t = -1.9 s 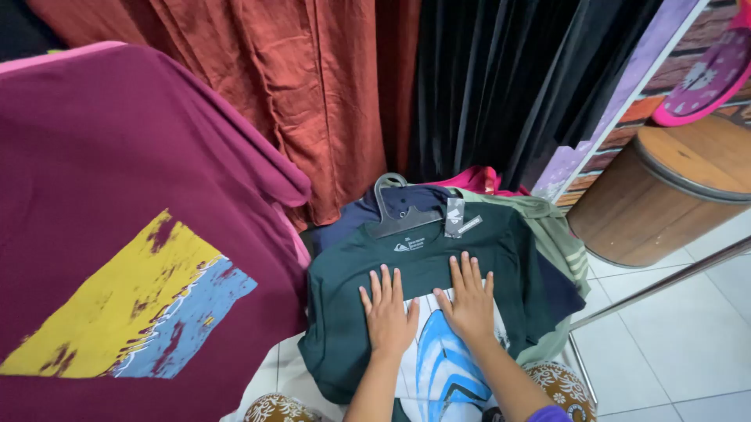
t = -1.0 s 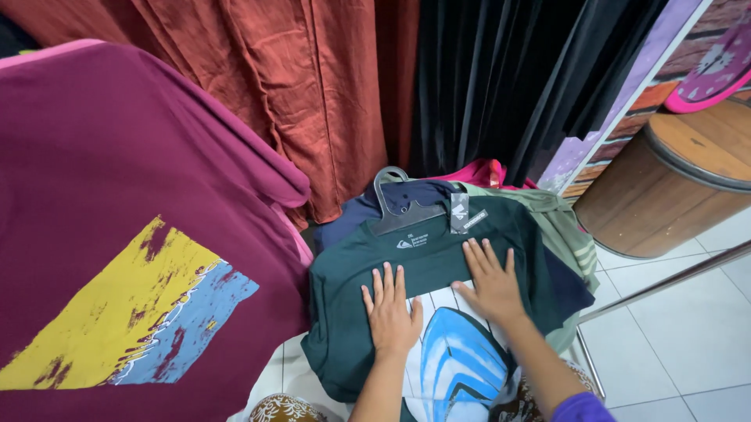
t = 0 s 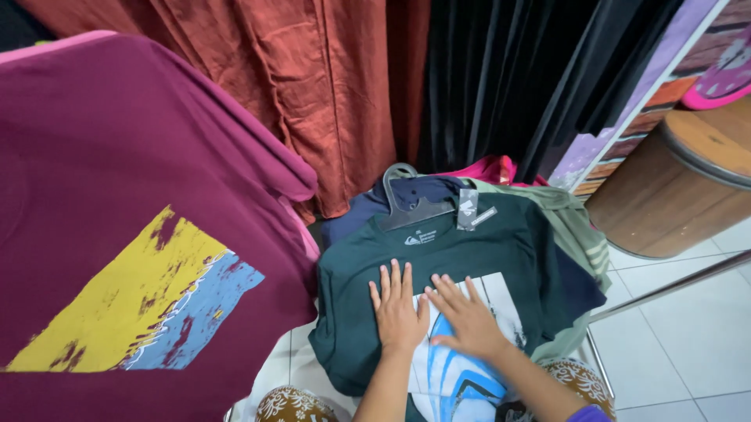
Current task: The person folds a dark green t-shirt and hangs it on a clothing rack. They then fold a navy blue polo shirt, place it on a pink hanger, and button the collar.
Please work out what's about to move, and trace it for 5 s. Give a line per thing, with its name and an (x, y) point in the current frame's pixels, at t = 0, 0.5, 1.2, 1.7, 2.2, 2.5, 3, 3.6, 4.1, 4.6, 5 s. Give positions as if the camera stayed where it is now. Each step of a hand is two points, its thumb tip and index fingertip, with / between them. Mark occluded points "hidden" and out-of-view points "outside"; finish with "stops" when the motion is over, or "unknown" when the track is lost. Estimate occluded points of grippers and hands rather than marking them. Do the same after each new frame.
left hand: (425, 297)/(406, 265) (424, 298)/(408, 264) (403, 331)/(368, 304) (392, 322)/(371, 293) (445, 327)/(436, 290) (405, 301)/(377, 274) (437, 338)/(425, 302) (426, 321)/(398, 288) (445, 292)/(403, 254) stops
right hand: (428, 344)/(427, 289) (440, 302)/(451, 257) (470, 303)/(498, 269) (468, 304)/(483, 263) (439, 323)/(440, 286) (487, 272)/(510, 238) (432, 334)/(438, 293) (454, 313)/(481, 274) (454, 282)/(483, 246) (480, 225)/(478, 208) (478, 216)/(466, 187)

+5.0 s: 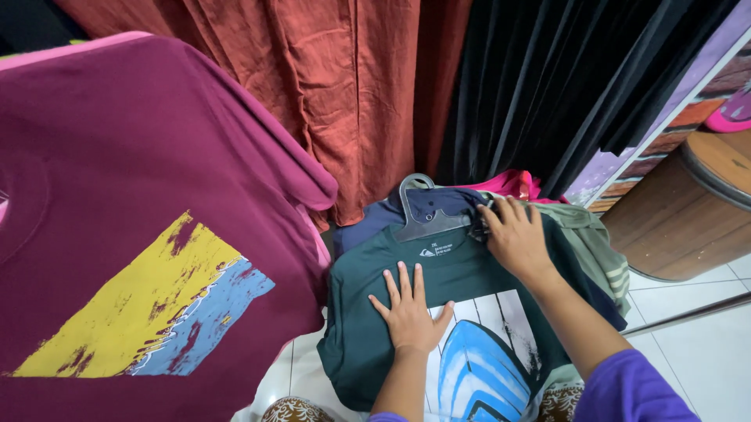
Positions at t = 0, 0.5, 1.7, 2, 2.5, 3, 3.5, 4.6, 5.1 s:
left hand: (451, 304)/(416, 265) (449, 302)/(416, 265) (444, 302)/(414, 266) (444, 312)/(413, 270) (390, 272)/(359, 238) (429, 324)/(397, 292) (395, 359)/(362, 330) (440, 368)/(429, 324) (391, 293)/(385, 253)
right hand: (494, 231)/(484, 201) (502, 259)/(501, 250) (443, 325)/(444, 273) (432, 336)/(431, 290) (433, 327)/(431, 288) (436, 327)/(435, 289) (503, 320)/(534, 292) (472, 332)/(503, 298) (504, 272)/(512, 239)

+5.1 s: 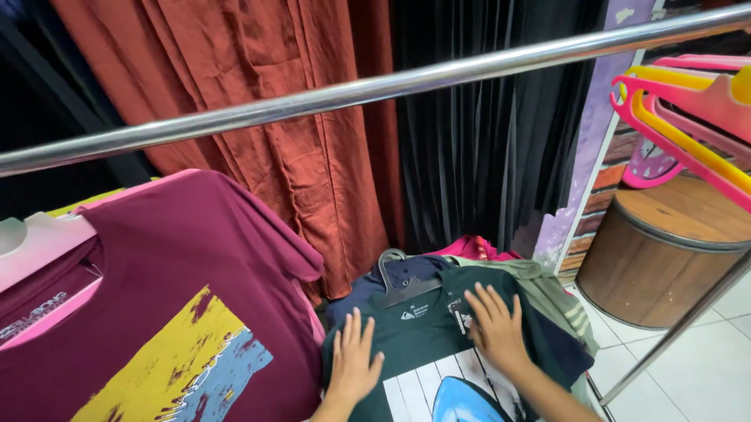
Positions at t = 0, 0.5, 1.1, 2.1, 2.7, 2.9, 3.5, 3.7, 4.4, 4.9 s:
dark green t-shirt on a black hanger: (429, 358) (430, 360) (430, 369) (434, 341) (431, 339) (414, 337) (349, 348) (331, 353) (253, 369) (204, 377)
left hand: (380, 357)/(370, 320) (362, 329)/(362, 318) (343, 347)/(333, 340) (348, 266)/(336, 250) (372, 246)/(334, 269) (357, 248)/(321, 273) (290, 271)/(247, 297) (271, 276)/(228, 306) (191, 306)/(153, 336) (122, 332)/(75, 375)
right hand: (471, 324)/(468, 293) (473, 296)/(464, 268) (471, 295)/(454, 272) (489, 193)/(485, 172) (487, 186)/(478, 169) (469, 185)/(463, 166) (417, 188)/(411, 172) (404, 190)/(395, 172) (328, 196)/(324, 186) (263, 203)/(266, 197)

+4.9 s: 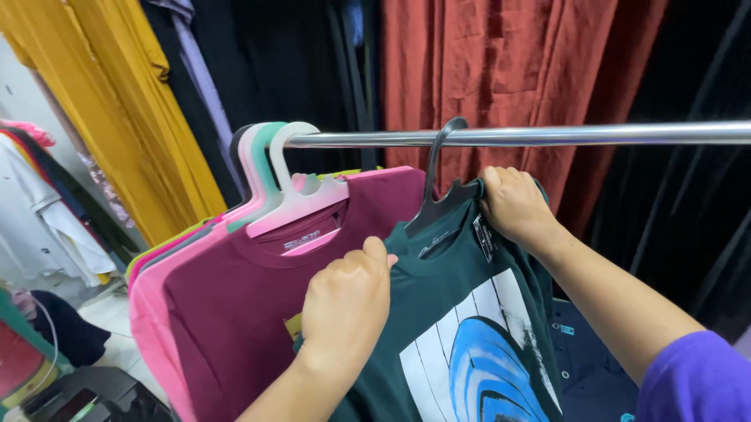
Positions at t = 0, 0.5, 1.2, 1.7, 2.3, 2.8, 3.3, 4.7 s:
dark green t-shirt on a black hanger: (446, 311) (405, 311) (379, 306) (377, 302) (366, 304) (343, 311) stops
left hand: (390, 255)/(364, 271) (340, 248)/(313, 262) (306, 240)/(284, 251) (306, 245)/(281, 254) (284, 233)/(284, 217) (348, 275)/(354, 247) (373, 269)/(380, 279) (345, 417)/(351, 350)
right hand: (485, 192)/(490, 188) (436, 193)/(445, 180) (412, 176)/(410, 171) (404, 177)/(404, 176) (411, 189)/(408, 163) (404, 233)/(406, 226) (391, 224)/(391, 224) (422, 277)/(414, 272)

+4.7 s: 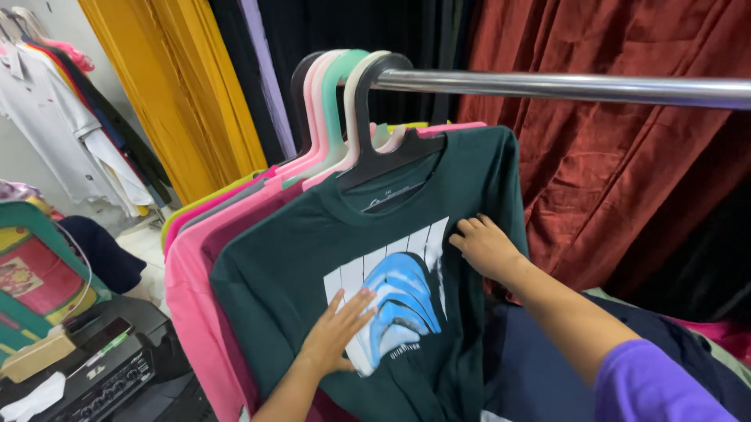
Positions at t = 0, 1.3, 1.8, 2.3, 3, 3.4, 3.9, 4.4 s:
left hand: (359, 365)/(375, 306) (353, 323)/(355, 282) (377, 344)/(392, 303) (316, 359)/(340, 327) (329, 376)/(324, 362) (374, 294)/(396, 266) (282, 274)/(293, 245) (278, 222)/(264, 176)
right hand: (464, 248)/(457, 241) (429, 259)/(419, 225) (415, 314)/(387, 296) (475, 285)/(457, 269) (493, 315)/(471, 283) (406, 280)/(390, 257) (493, 184)/(483, 152) (461, 147)/(452, 114)

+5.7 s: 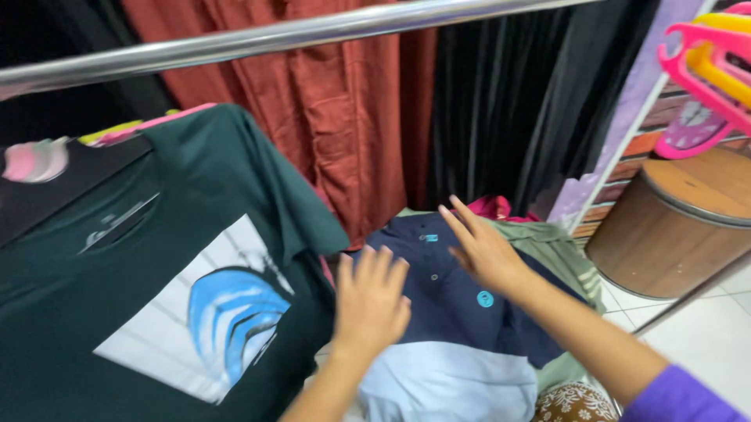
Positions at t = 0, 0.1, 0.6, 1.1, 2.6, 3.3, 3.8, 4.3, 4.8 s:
navy blue polo shirt: (452, 311) (452, 311) (452, 311) (452, 307) (455, 352) (454, 353) (458, 351) stops
left hand: (406, 300)/(401, 261) (440, 320)/(436, 284) (463, 355)/(449, 317) (438, 371)/(433, 357) (429, 381)/(429, 372) (491, 318)/(479, 302) (500, 296)/(475, 289) (461, 292)/(470, 275) (472, 277)/(481, 272)
right hand: (453, 252)/(444, 210) (478, 281)/(478, 239) (474, 328)/(489, 295) (470, 346)/(476, 334) (524, 325)/(522, 312) (583, 296)/(587, 290) (512, 324)/(520, 301) (503, 327)/(518, 301) (503, 326)/(519, 301)

